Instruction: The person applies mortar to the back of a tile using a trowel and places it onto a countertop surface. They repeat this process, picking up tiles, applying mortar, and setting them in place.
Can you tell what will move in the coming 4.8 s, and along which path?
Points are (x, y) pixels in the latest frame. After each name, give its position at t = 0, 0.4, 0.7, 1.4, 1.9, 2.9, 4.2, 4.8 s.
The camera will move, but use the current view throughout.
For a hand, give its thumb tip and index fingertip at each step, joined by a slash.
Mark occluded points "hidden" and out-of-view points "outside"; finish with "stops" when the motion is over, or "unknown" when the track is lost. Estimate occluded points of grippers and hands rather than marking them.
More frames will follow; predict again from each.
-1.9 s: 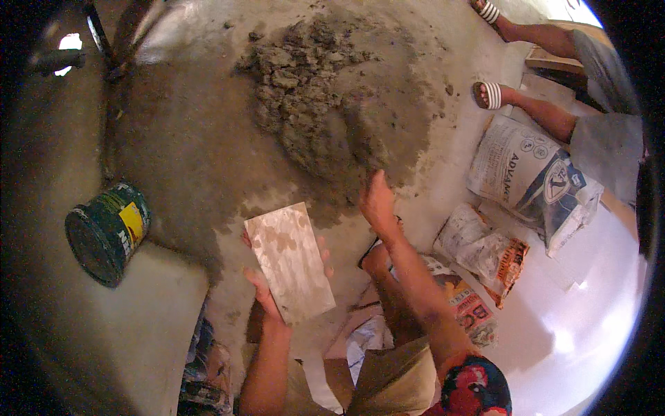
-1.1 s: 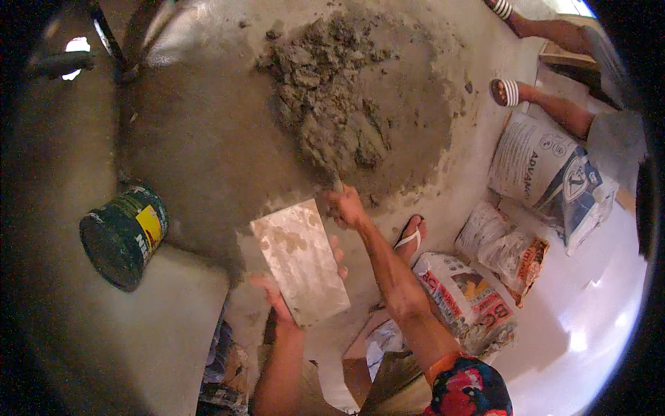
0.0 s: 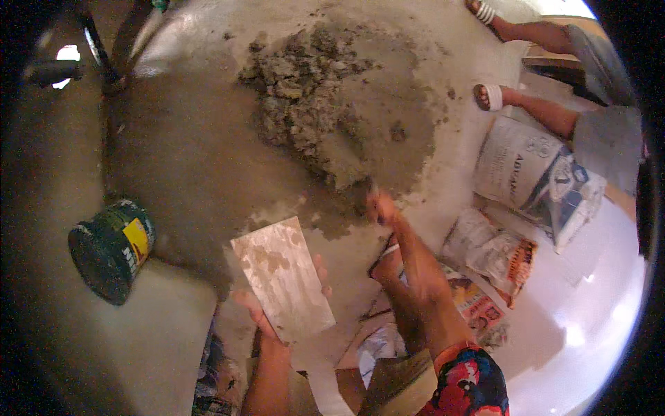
pointed metal trowel: (359, 161) (368, 150) (341, 171) (338, 138) (346, 160) (359, 173) (356, 167) (404, 219)
right hand: (370, 203)/(370, 201) (373, 199)/(379, 195) (342, 217)/(351, 207) (360, 167)/(362, 167) (361, 210)/(365, 199) (352, 211)/(358, 209) (349, 203)/(356, 194) (393, 255)/(403, 244)

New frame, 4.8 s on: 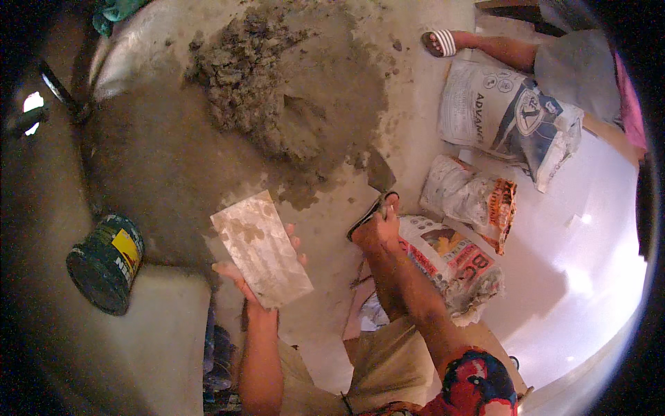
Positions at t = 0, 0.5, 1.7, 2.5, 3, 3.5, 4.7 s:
rectangular ceramic tile: (262, 249) (243, 250) (239, 245) (253, 253) (251, 246) (262, 248) (259, 251)
pointed metal trowel: (380, 177) (290, 188) (296, 134) (318, 147) (319, 120) (301, 123) (311, 119)
left hand: (212, 267)/(263, 218) (201, 281)/(250, 220) (194, 273)/(242, 217) (209, 277)/(255, 222) (206, 271)/(261, 219) (214, 270)/(266, 218) (209, 275)/(260, 222)
right hand: (374, 213)/(382, 202) (292, 222)/(296, 224) (293, 175)/(296, 174) (329, 199)/(336, 187) (329, 156)/(331, 156) (315, 170)/(321, 157) (313, 167)/(320, 158)

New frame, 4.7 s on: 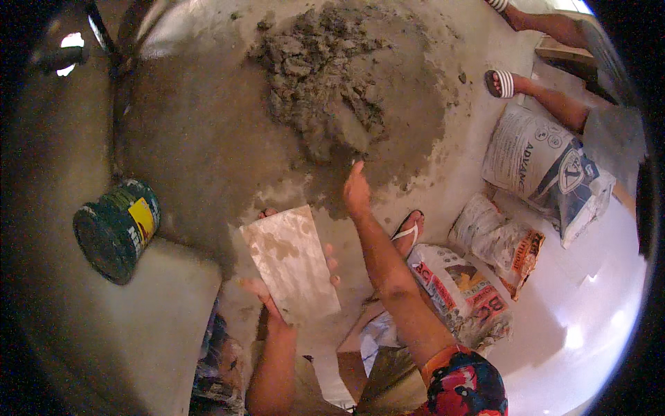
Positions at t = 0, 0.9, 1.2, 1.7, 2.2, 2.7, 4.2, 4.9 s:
pointed metal trowel: (351, 133) (400, 108) (348, 166) (348, 147) (345, 165) (334, 149) (367, 133) (372, 148)
left hand: (235, 282)/(296, 234) (235, 286)/(294, 237) (244, 283)/(297, 234) (239, 286)/(297, 235) (247, 283)/(306, 235) (232, 285)/(298, 234) (247, 282)/(305, 233) (248, 284)/(307, 236)
right hand: (347, 182)/(355, 174) (393, 153)/(401, 144) (373, 202)/(376, 185) (362, 179)/(362, 175) (353, 214)/(360, 205) (330, 184)/(331, 184) (363, 173)/(375, 163) (380, 184)/(386, 177)

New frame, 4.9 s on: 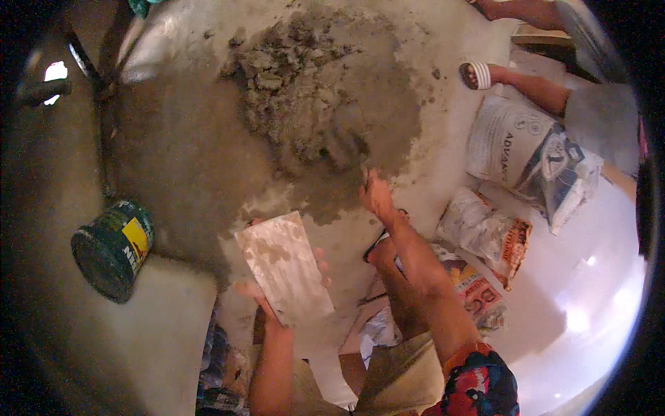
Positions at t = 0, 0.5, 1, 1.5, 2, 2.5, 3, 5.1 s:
rectangular ceramic tile: (285, 268) (282, 261) (275, 263) (292, 330) hidden hidden outside outside
pointed metal trowel: (355, 149) (364, 168) (318, 158) (414, 191) (535, 324) outside hidden hidden
left hand: (235, 288)/(289, 239) (235, 283)/(280, 232) (230, 285)/(272, 233) (238, 356)/(282, 288) unknown
right hand: (365, 183)/(371, 176) (365, 212)/(376, 211) (327, 177)/(320, 191) (438, 210)/(431, 229) (553, 349)/(531, 292) (576, 367)/(560, 375) unknown

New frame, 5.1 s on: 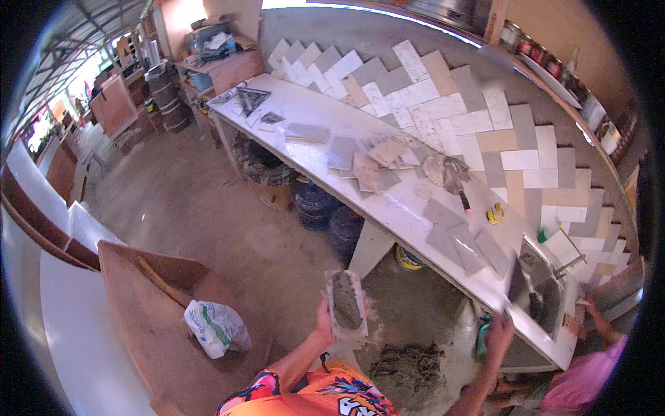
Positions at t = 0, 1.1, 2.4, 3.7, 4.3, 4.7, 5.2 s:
rectangular ceramic tile: (346, 304) (385, 332) (370, 322) (448, 335) (426, 354) (402, 360) (384, 340)
pointed metal trowel: (503, 302) hidden (449, 302) outside outside (352, 389) (377, 373)
left hand: (321, 290)/(355, 286) (370, 307)/(402, 316) (356, 301)/(383, 308) (448, 308)/(467, 330) (437, 337)/(436, 353) (413, 346)/(409, 360) (395, 326)/(390, 337)
right hand: (496, 316)/(500, 312) outside (435, 330)/(451, 325) (376, 415)/outside (324, 415)/(312, 415) (347, 382)/(338, 382) (369, 372)/(358, 372)

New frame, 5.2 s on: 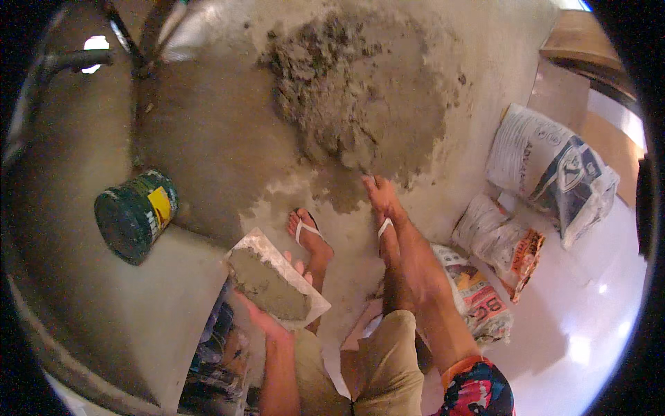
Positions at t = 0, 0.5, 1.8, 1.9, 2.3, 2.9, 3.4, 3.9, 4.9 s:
rectangular ceramic tile: (275, 281) (253, 350) hidden hidden hidden hidden hidden hidden (245, 347)
pointed metal trowel: (359, 154) (531, 273) hidden hidden hidden hidden hidden hidden (488, 289)
left hand: (235, 293)/(264, 256) (181, 368)/(222, 277) unknown
right hand: (362, 180)/(370, 189) (497, 360)/(509, 338) unknown

